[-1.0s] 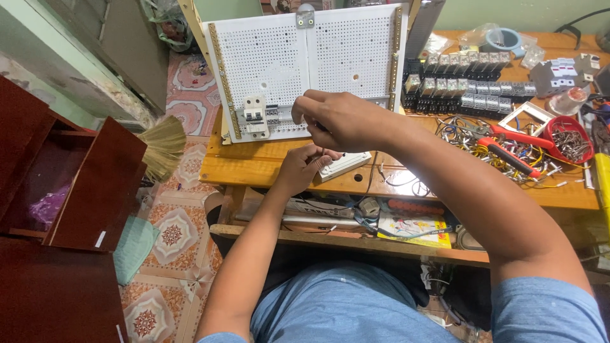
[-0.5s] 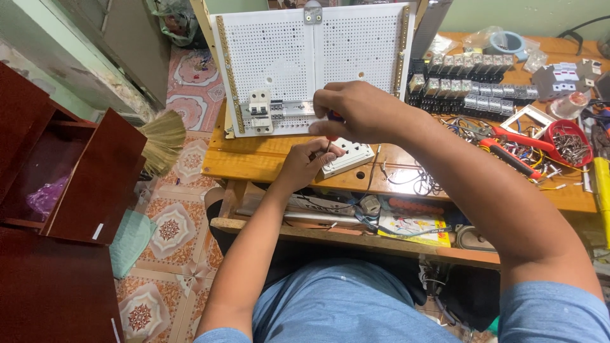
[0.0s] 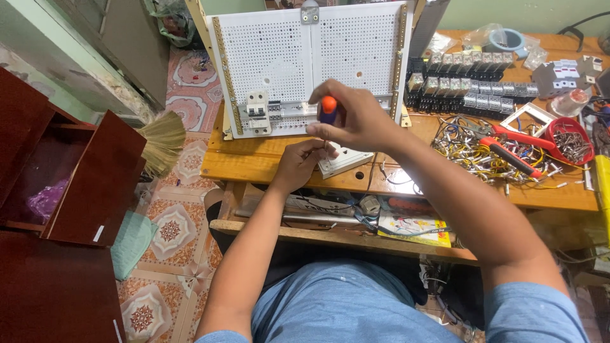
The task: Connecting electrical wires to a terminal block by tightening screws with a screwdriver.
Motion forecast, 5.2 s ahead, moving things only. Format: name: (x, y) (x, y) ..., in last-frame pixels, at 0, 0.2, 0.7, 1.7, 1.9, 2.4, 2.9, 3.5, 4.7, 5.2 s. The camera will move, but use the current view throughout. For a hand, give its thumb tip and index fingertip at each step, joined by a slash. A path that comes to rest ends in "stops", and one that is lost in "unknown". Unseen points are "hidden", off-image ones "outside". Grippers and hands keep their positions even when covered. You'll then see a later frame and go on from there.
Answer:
orange and blue screwdriver: (327, 116) (320, 120) (325, 121) (323, 129) (324, 131) (320, 134) (321, 133) (322, 134) (322, 132) (318, 125)
thin black wire with white ends: (371, 175) (370, 181) (369, 185) stops
right hand: (314, 132)/(314, 109) (312, 152)/(317, 136) (321, 143)/(316, 128) (314, 151)/(315, 143) (317, 152)/(319, 145) (315, 153)/(317, 144) (314, 152)/(316, 145) (314, 153)/(316, 145) (317, 151)/(319, 145) (321, 149)/(318, 142)

